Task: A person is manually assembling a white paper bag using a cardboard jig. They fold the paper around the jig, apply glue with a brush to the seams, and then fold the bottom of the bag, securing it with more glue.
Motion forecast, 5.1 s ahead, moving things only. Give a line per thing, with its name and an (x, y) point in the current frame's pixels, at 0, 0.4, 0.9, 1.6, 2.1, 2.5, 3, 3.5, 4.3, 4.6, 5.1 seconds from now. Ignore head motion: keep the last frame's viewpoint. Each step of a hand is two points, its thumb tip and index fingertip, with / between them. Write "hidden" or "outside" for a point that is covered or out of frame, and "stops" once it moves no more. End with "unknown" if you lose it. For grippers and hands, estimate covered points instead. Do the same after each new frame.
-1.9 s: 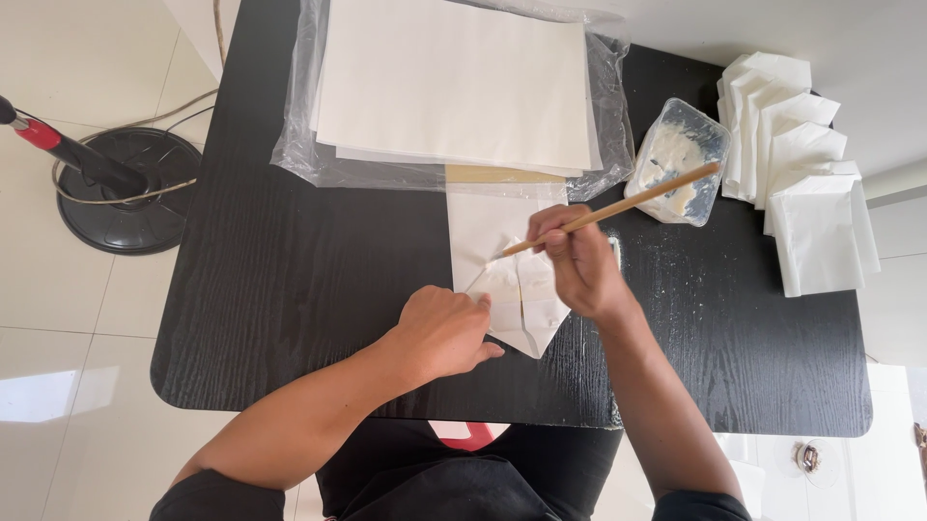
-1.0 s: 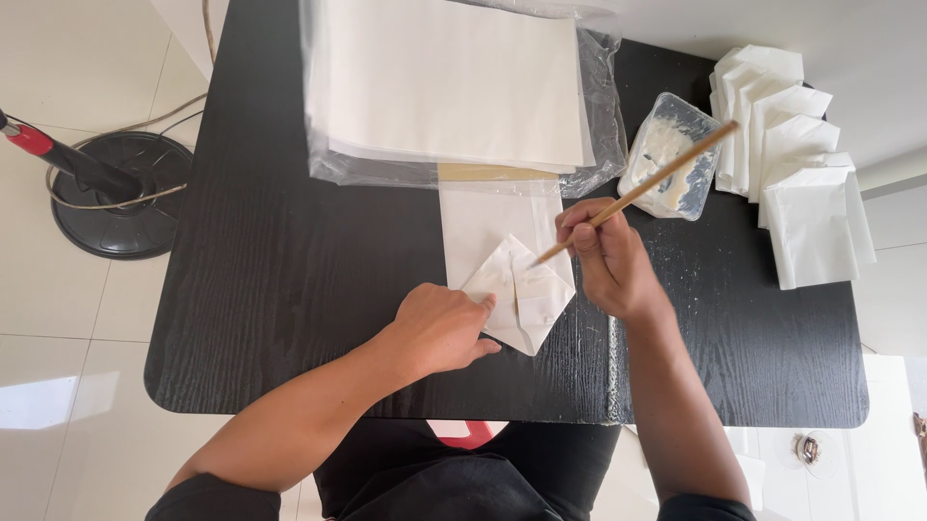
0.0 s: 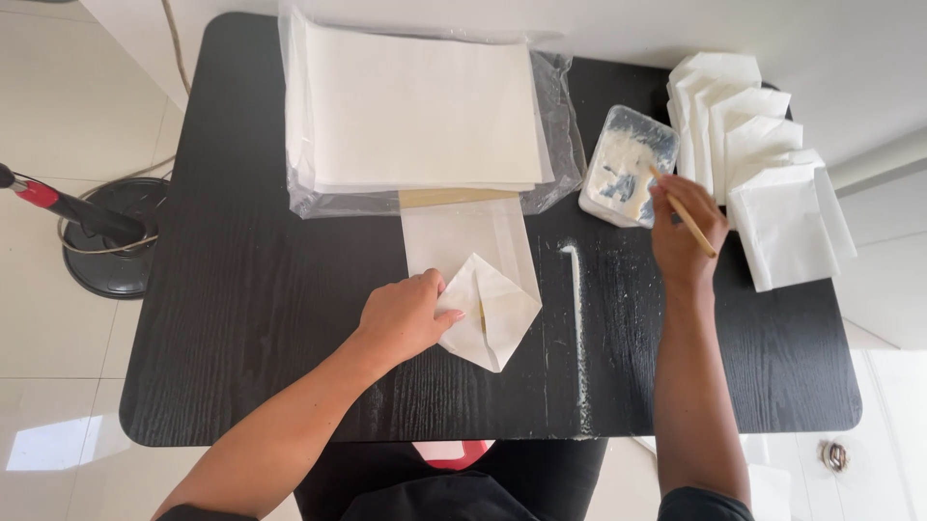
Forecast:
wooden glue brush: (682, 214) (642, 238) (642, 238) (642, 238) (642, 238) (642, 238) (642, 238) (642, 238) (670, 240) (728, 201) (690, 165)
white paper bag on cardboard jig: (471, 271) (471, 271) (470, 270) (471, 274) (468, 281) (461, 288) (461, 285) (463, 285) (461, 276) stops
left hand: (452, 319)/(435, 299) (453, 310)/(438, 294) (450, 305)/(444, 291) (456, 313)/(463, 304) (473, 393)/(483, 321) (469, 384)/(480, 334) (460, 359)/(472, 345) (447, 382)/(464, 360) (457, 372)/(469, 338) (466, 374)/(475, 320) (468, 374)/(472, 340)
right hand: (656, 186)/(660, 180) (657, 257)/(657, 198) (524, 311)/(512, 264) (514, 313)/(495, 302) (519, 345)/(486, 332) (491, 405)/(477, 356) (481, 353)/(486, 323) (499, 388)/(487, 335) (661, 251)/(683, 238) (717, 195)/(714, 185) (688, 162)/(681, 154)

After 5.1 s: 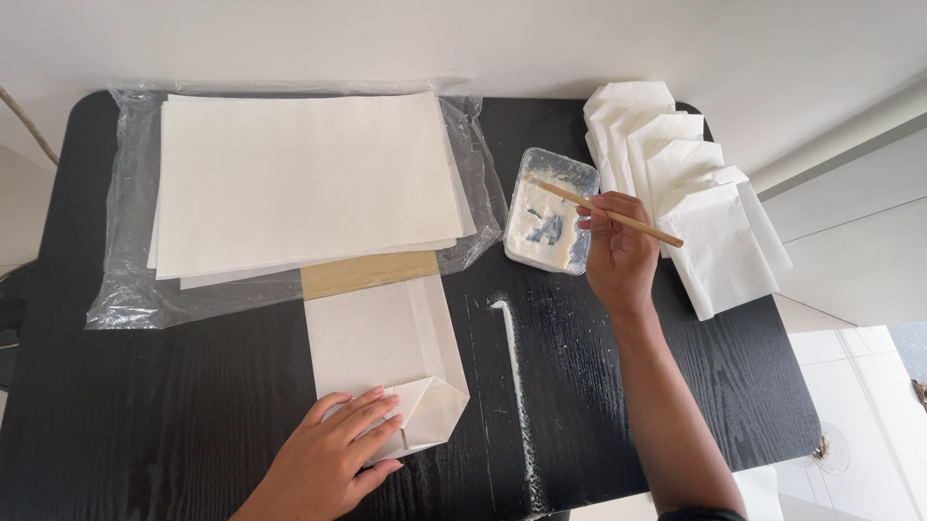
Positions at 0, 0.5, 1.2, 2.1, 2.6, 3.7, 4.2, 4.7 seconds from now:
wooden glue brush: (604, 211) (675, 229) (581, 452) (548, 469) outside outside outside outside
white paper bag on cardboard jig: (382, 349) (382, 353) (383, 358) (373, 380) (375, 384) (373, 393) stops
left hand: (399, 465)/(400, 425) (390, 462)/(385, 461) (391, 474)/(381, 474) outside/(378, 446) outside/(383, 462) outside/(379, 475) stops
right hand: (599, 211)/(592, 202) (687, 225)/(676, 222) (547, 448)/(544, 426) (503, 486)/(486, 488) outside/(475, 520) outside outside outside

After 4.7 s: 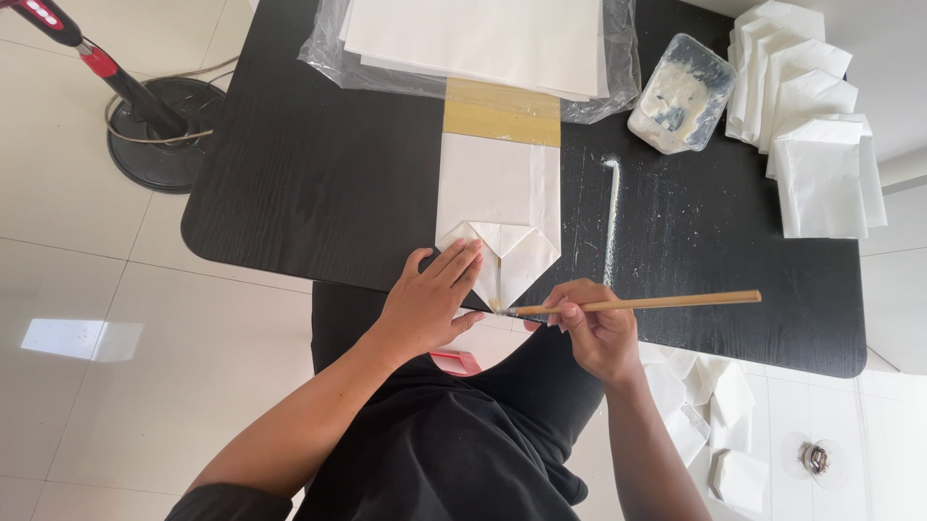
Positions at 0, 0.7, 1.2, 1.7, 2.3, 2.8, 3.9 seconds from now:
wooden glue brush: (632, 304) (657, 305) (636, 304) (642, 301) (685, 286) (674, 289) (666, 353)
right hand: (562, 300)/(559, 307) (580, 305)/(575, 311) (567, 308)/(564, 315) (571, 304)/(567, 311) (622, 275)/(609, 283) (612, 270)/(607, 279) (588, 319)/(578, 322)

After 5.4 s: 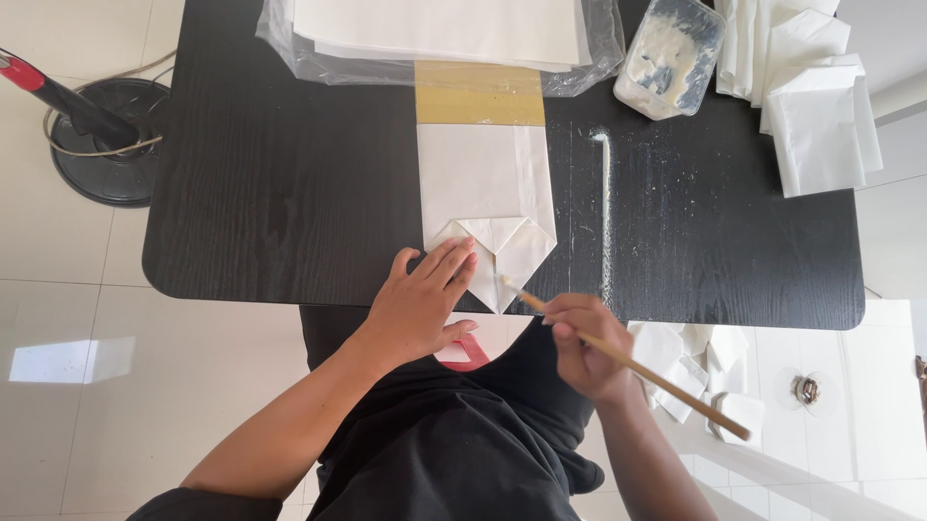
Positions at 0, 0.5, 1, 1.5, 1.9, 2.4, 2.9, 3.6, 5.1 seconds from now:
wooden glue brush: (626, 360) (639, 355) (667, 315) (648, 305) (607, 284) (602, 276) (600, 277) (605, 267) (609, 267)
left hand: (474, 324)/(476, 265) (481, 320)/(485, 256) (479, 317)/(476, 254) (462, 322)/(454, 254) (462, 320)/(442, 243) stops
right hand: (557, 324)/(554, 323) (566, 313)/(562, 309) (601, 300)/(578, 298) (577, 302)/(557, 307) (539, 290)/(525, 296) (538, 288)/(522, 299) (533, 286)/(518, 295) (548, 285)/(534, 297) (553, 280)/(538, 295)

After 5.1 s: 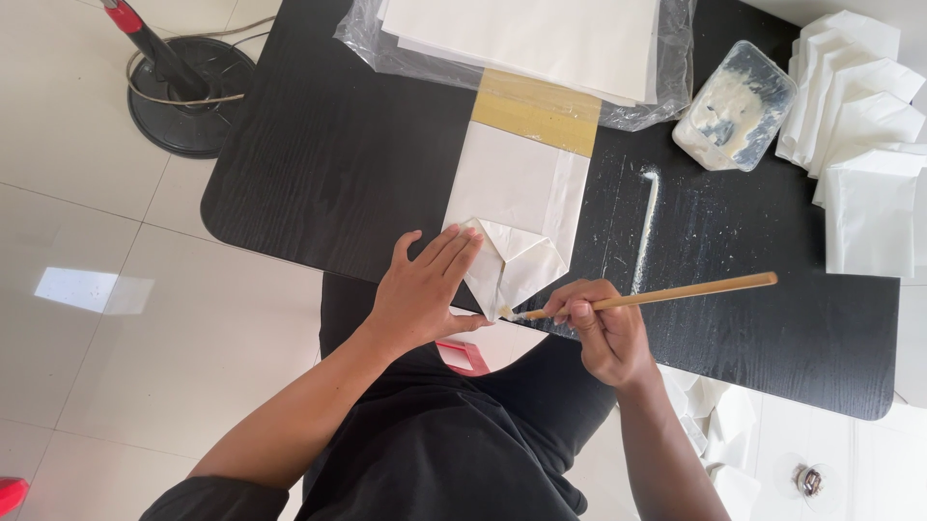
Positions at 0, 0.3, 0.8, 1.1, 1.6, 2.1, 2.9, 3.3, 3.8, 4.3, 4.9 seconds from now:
wooden glue brush: (642, 298) (647, 303) (652, 299) (673, 306) (678, 299) (693, 309) (695, 303) (680, 294) (648, 293) (622, 291) (620, 294)
right hand: (584, 299)/(565, 312) (584, 294)/(564, 301) (593, 295)/(571, 305) (603, 295)/(581, 304) (615, 300)/(593, 312) (623, 297)/(598, 303) (630, 295)/(603, 305) (620, 295)/(596, 310) (590, 295)/(568, 310) (570, 300)/(553, 315) (569, 305)/(553, 321)

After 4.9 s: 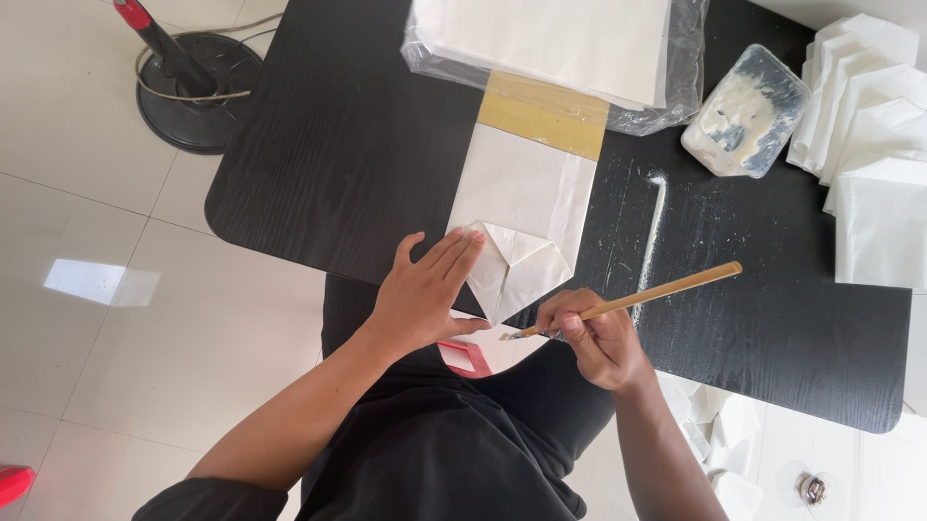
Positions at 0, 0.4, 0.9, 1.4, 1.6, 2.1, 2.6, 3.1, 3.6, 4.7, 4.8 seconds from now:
wooden glue brush: (623, 302) (629, 313) (640, 321) (667, 317) (661, 348) (655, 342) (654, 344) (631, 340) (668, 333) (660, 317) (662, 307)
left hand: (489, 326)/(485, 243) (489, 326)/(485, 244) (490, 326)/(486, 243) (489, 326)/(487, 245) (490, 326)/(487, 245) (494, 328)/(486, 247) (493, 325)/(487, 246) (486, 321)/(489, 245) (468, 313)/(487, 245) stops
right hand: (571, 312)/(555, 328) (566, 301)/(550, 312) (577, 309)/(556, 317) (591, 317)/(588, 305) (572, 327)/(577, 324) (577, 331)/(572, 332) (571, 324)/(570, 324) (551, 312)/(543, 311) (573, 313)/(563, 313) (578, 299)/(570, 303) (585, 301)/(572, 310)

